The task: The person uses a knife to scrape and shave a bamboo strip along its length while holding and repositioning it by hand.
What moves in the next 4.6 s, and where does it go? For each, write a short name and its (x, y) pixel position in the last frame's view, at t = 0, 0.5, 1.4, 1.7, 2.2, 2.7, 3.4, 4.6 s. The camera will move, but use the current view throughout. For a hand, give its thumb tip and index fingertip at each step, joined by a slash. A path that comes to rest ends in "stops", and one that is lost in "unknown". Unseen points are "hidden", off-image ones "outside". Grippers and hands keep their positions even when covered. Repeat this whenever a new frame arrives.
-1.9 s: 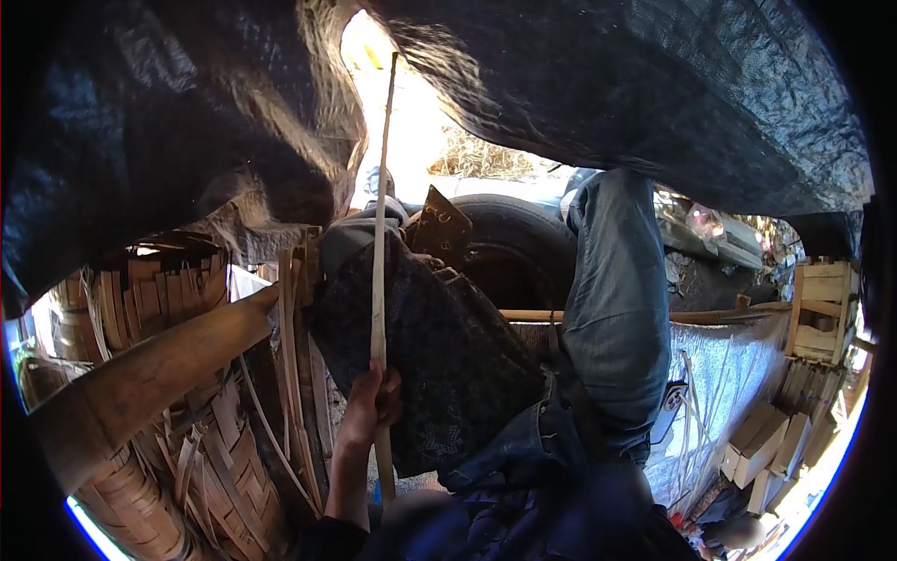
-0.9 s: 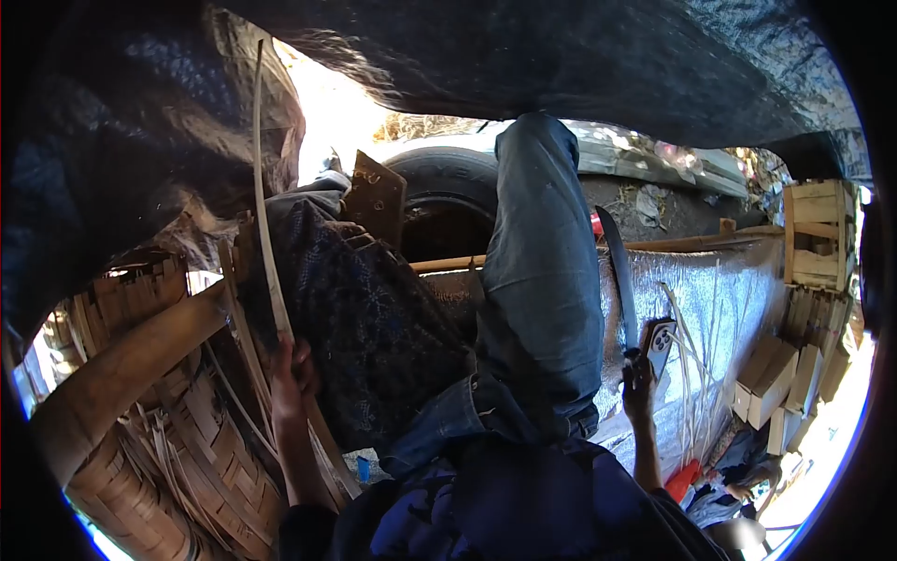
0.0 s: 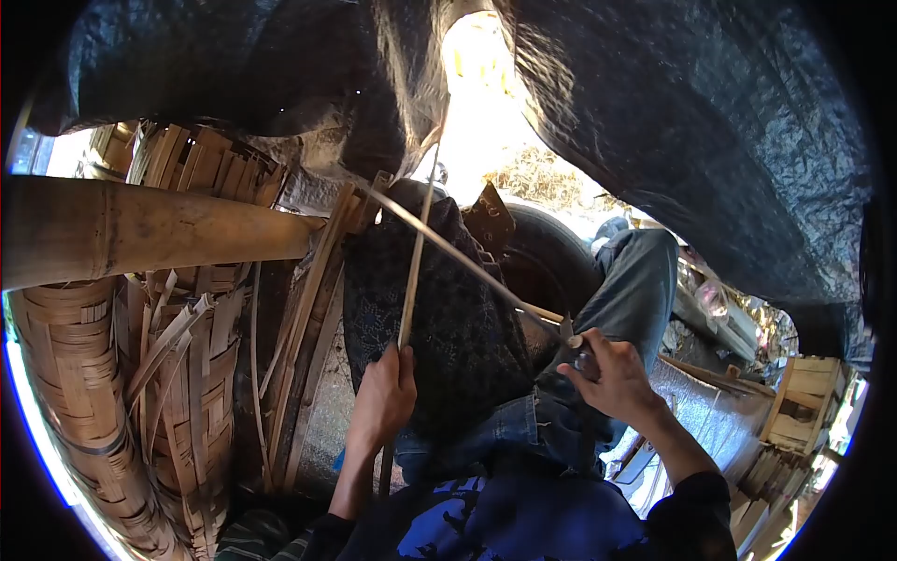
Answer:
long steel knife: (484, 276) (461, 304) (449, 291) (441, 304) (424, 308) (435, 298) (427, 280) (432, 283)
left hand: (404, 351)/(398, 363) (392, 367)/(406, 399) (399, 373)/(415, 388) (404, 366)/(420, 384) (381, 353)/(407, 370) (388, 342)/(410, 353) (389, 343)/(409, 355) (391, 340)/(406, 366)
right hand: (563, 370)/(580, 344) (528, 361)/(531, 313) (498, 339)/(508, 320) (484, 324)/(507, 321) (471, 322)/(500, 327) (471, 321)/(517, 327) (459, 308)/(507, 314) (465, 307)/(510, 307)

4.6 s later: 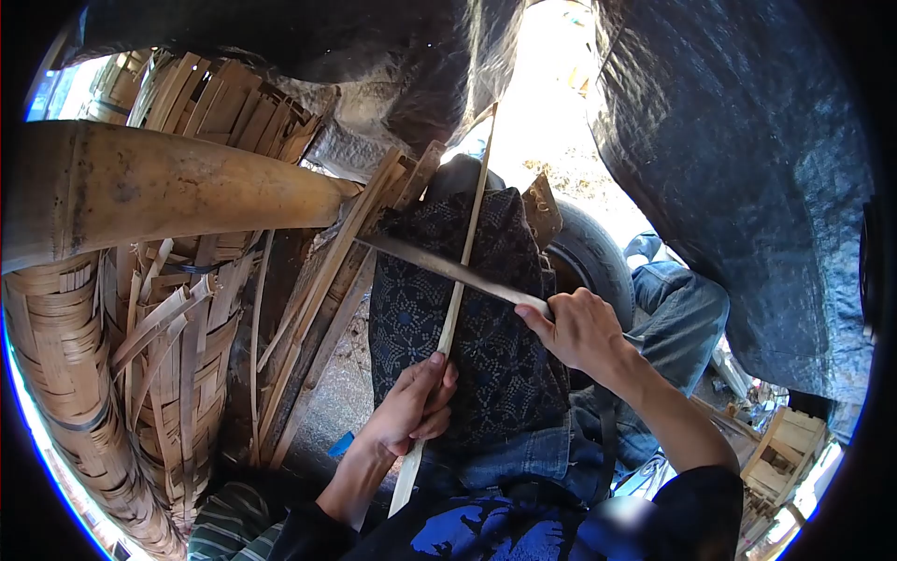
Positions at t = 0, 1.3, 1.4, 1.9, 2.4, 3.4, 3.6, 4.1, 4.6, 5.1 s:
long thin bamboo strip: (453, 311) (446, 344) (447, 362) (427, 336) (457, 313) (448, 333) (462, 320) (460, 316) (461, 320) (461, 325)
long steel knife: (484, 283) (473, 236) (482, 202) (534, 170) (507, 278) (547, 168) (522, 230) (502, 258) (492, 293) (494, 259)
left hand: (433, 349)/(448, 381) (424, 411)/(433, 439) (422, 426)/(430, 454) (414, 391)/(430, 418) (446, 362)/(451, 386) (434, 406)/(443, 426) (446, 354)/(455, 378) (440, 355)/(450, 381) (452, 369)/(459, 392) (450, 384)/(443, 400)
right hand: (518, 318)/(562, 323) (495, 266)/(521, 269) (514, 240)/(509, 225) (557, 201)/(581, 251) (524, 302)/(563, 320) (560, 195)/(561, 215) (556, 274)/(557, 285) (523, 283)/(569, 300) (517, 322)/(565, 328) (519, 285)/(557, 301)

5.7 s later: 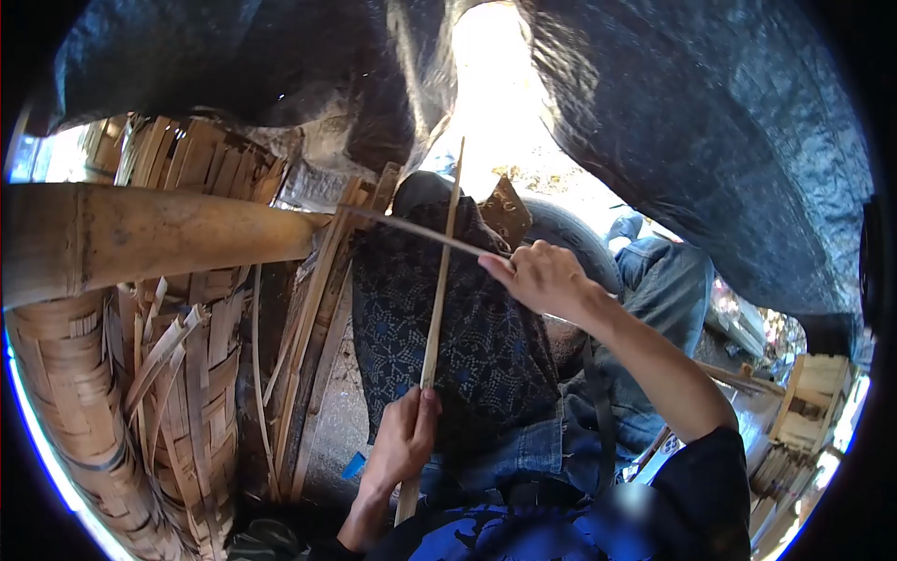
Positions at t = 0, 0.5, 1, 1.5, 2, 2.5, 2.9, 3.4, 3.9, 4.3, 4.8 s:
long thin bamboo strip: (435, 330) (429, 323) (421, 327) (430, 306) (433, 317) (441, 357) (433, 335) (424, 338) (421, 336) (416, 344) (426, 328)
long steel knife: (462, 247) (453, 268) (443, 276) (455, 267) (439, 246) (459, 210) (460, 268) (451, 274) (448, 263) (432, 237) (455, 225)
left hand: (429, 390)/(432, 413) (420, 386)/(428, 412) (417, 397)/(424, 422) (426, 346)/(432, 378) (431, 362)/(437, 394) (432, 410)/(437, 444) (420, 380)/(428, 419) (409, 370)/(421, 403) (400, 369)/(417, 393) (395, 381)/(411, 407) (407, 369)/(411, 392)
right hand: (498, 283)/(482, 250) (480, 287)/(525, 296) (467, 293)/(514, 301) (471, 282)/(518, 299) (454, 263)/(505, 277) (498, 235)/(477, 211) (487, 283)/(519, 302) (473, 293)/(515, 307) (462, 277)/(502, 292) (454, 254)/(492, 266) (473, 243)/(505, 259)

